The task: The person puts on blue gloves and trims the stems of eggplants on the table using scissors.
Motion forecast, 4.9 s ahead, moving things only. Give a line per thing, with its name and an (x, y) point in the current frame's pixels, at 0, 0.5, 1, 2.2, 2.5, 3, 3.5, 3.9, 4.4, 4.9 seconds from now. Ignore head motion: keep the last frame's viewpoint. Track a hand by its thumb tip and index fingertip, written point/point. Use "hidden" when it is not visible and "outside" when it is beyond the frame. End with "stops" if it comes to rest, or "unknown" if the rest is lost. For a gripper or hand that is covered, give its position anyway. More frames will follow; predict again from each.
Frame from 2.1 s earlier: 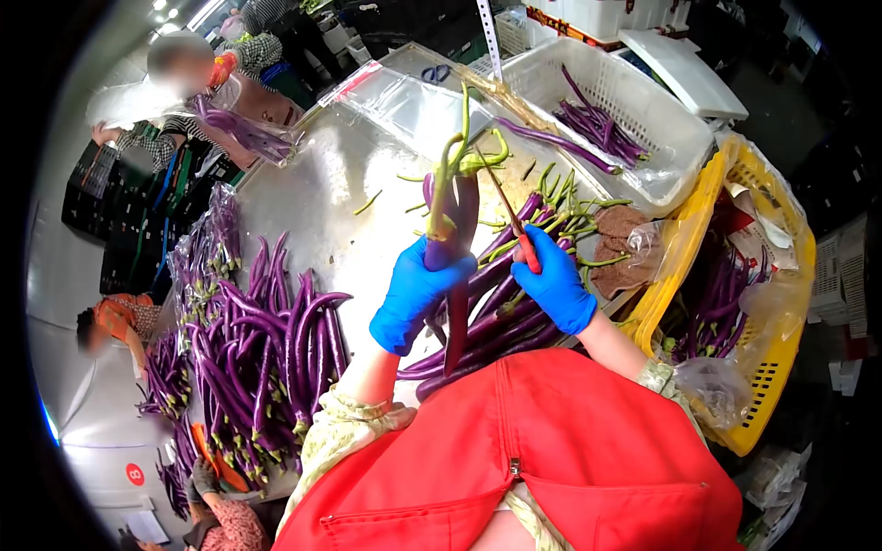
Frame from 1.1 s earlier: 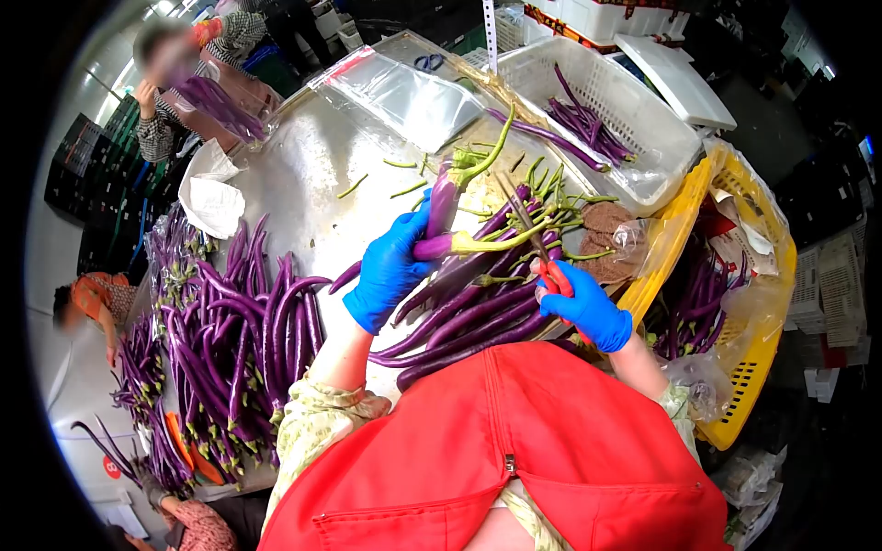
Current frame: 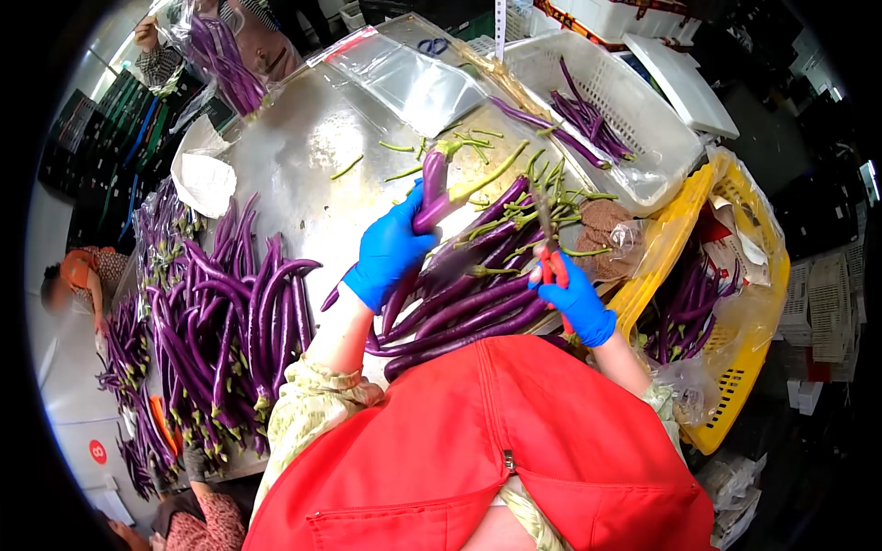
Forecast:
red-handled scissors: (550, 244) (518, 245) (529, 255) (545, 267) (566, 290) (528, 272) (519, 232) (577, 276) (561, 278) (551, 265)
bunch of long purple eggplants: (422, 225) (431, 231) (426, 234) (158, 353) (145, 325) hidden hidden hidden hidden hidden
left hand: (439, 233)/(429, 187) (442, 248)/(433, 197) (452, 254)/(443, 212) (172, 373)/(172, 362) (183, 310)/(187, 304) (468, 239)/(456, 228) (469, 254)/(448, 209) (490, 319)/(486, 270) (471, 296)/(453, 246) (443, 290)/(453, 259)
right hand: (539, 285)/(535, 250) (518, 278)/(521, 240) (523, 271)/(523, 249) (529, 287)/(535, 266) (546, 303)/(553, 285) (512, 278)/(520, 261) (498, 250)/(500, 240) (553, 295)/(559, 278) (547, 293)/(554, 276) (535, 274)/(545, 257)

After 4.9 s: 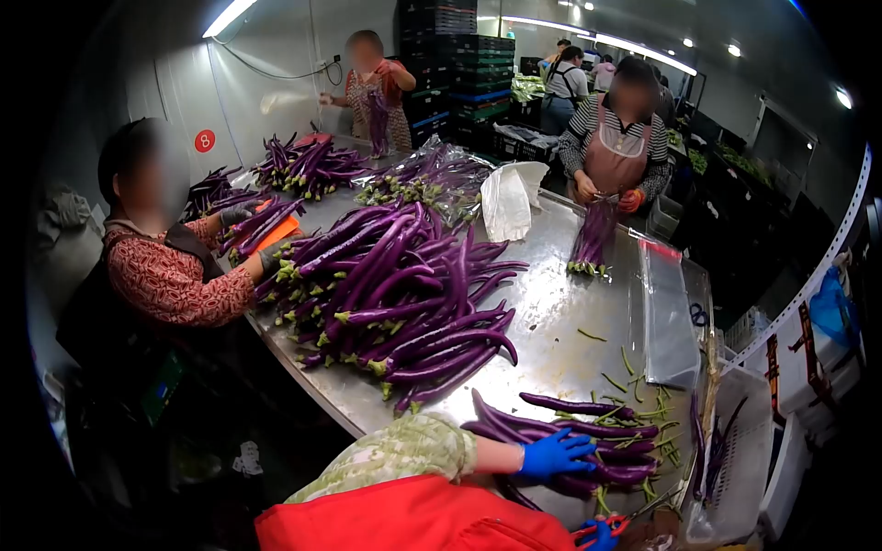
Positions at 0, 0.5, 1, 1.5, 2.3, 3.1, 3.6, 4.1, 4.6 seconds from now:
red-handled scissors: (623, 521) (630, 525) (634, 538) (631, 534) (639, 532) (640, 510) (713, 464) (688, 447) (655, 490)
bunch of long purple eggplants: (576, 408) (576, 408) (587, 413) (583, 418) (572, 417) (584, 475) (610, 467) (589, 446) (570, 434)
left hand: (562, 470)/(591, 463) (570, 481)/(584, 470) (614, 404)/(635, 392) (615, 425)/(613, 416) (618, 445)/(620, 436) (595, 496)/(616, 485) (631, 481)/(657, 474) (624, 466)/(644, 447) (597, 455)/(629, 428)
right hand: (611, 517)/(625, 514) (618, 524)/(630, 519) (613, 535)/(622, 530) (615, 532)/(622, 527) (623, 531)/(627, 523) (634, 509)/(632, 499) (680, 475)/(700, 441) (658, 460)/(671, 439) (624, 506)/(630, 486)

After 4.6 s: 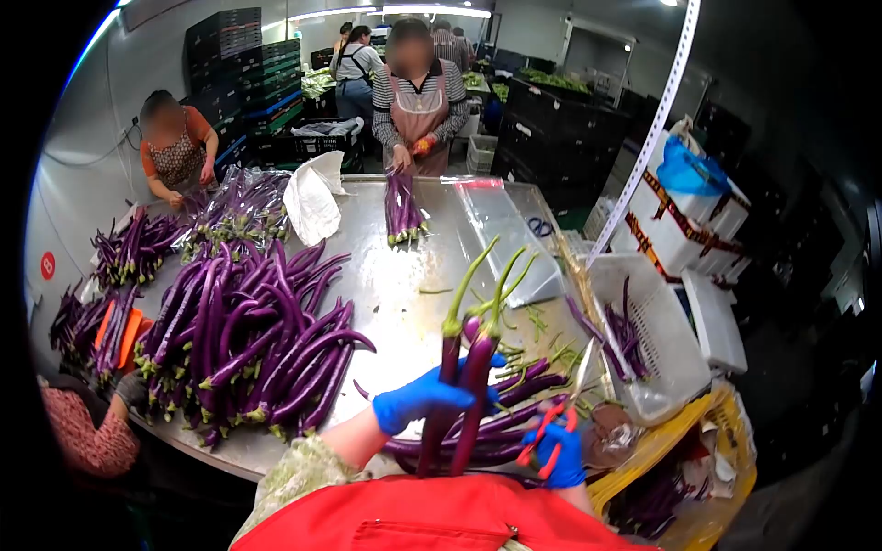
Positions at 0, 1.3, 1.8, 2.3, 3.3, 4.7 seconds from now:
red-handled scissors: (569, 402) (532, 410) (528, 418) (529, 423) (522, 434) (539, 427)
bunch of long purple eggplants: (459, 390) (400, 353) (430, 392) stops
left hand: (472, 405)/(497, 363) (404, 373)/(416, 324) (435, 413)/(450, 389) (440, 418)/(452, 398) (432, 418)/(447, 397) (442, 416)/(453, 396)
right hand: (547, 430)/(543, 410) (516, 438)/(521, 412) (525, 449)/(530, 421) (529, 450)/(534, 426) (517, 468)/(511, 456) (531, 460)/(522, 446)

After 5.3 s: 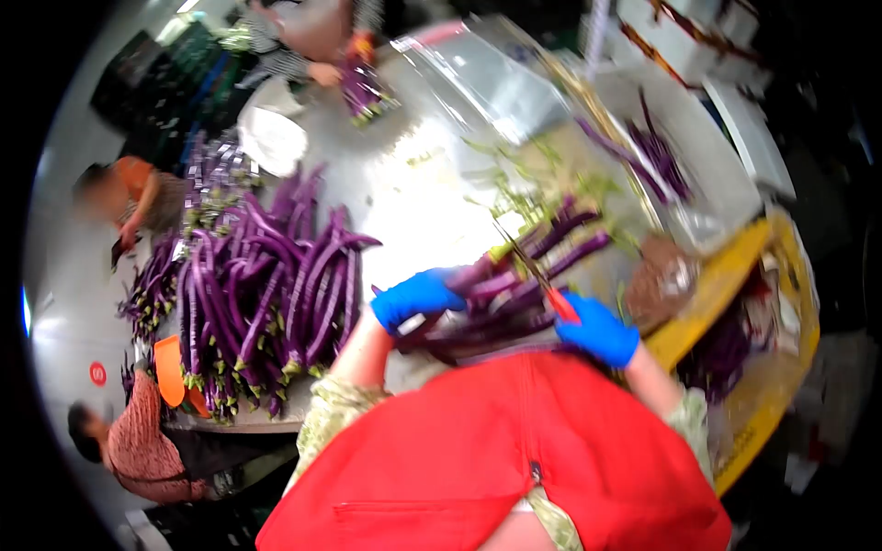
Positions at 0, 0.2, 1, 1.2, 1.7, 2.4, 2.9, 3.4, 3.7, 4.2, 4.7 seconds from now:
red-handled scissors: (543, 285) (545, 293) (555, 254) (555, 249) (590, 251) (578, 249) (487, 278) (571, 235) (639, 256) (625, 273) (617, 265)
bunch of long purple eggplants: (455, 287) (454, 288) (186, 310) (183, 300) (192, 283) stops
curved purple eggplant: hidden hidden (450, 289) (450, 289) (450, 289) (450, 289) (450, 289) (450, 289) (450, 289) (450, 289) (461, 268)
left hand: (466, 308)/(483, 279) (465, 314)/(479, 278) (169, 335)/(173, 323) (165, 327)/(183, 325) (179, 335)/(197, 331) (185, 286)/(152, 275) (499, 359)/(509, 342) (480, 240)/(484, 227) (506, 213)/(506, 206) (522, 257)/(528, 243) (505, 204)/(507, 187)
right hand: (560, 327)/(554, 315) (554, 330)/(549, 325) (546, 298)/(544, 282) (543, 288)/(543, 273) (571, 287)/(570, 270) (561, 288)/(559, 272) (490, 334)/(470, 329) (553, 287)/(535, 273) (618, 280)/(608, 269) (604, 284)/(593, 281) (593, 279)/(584, 276)

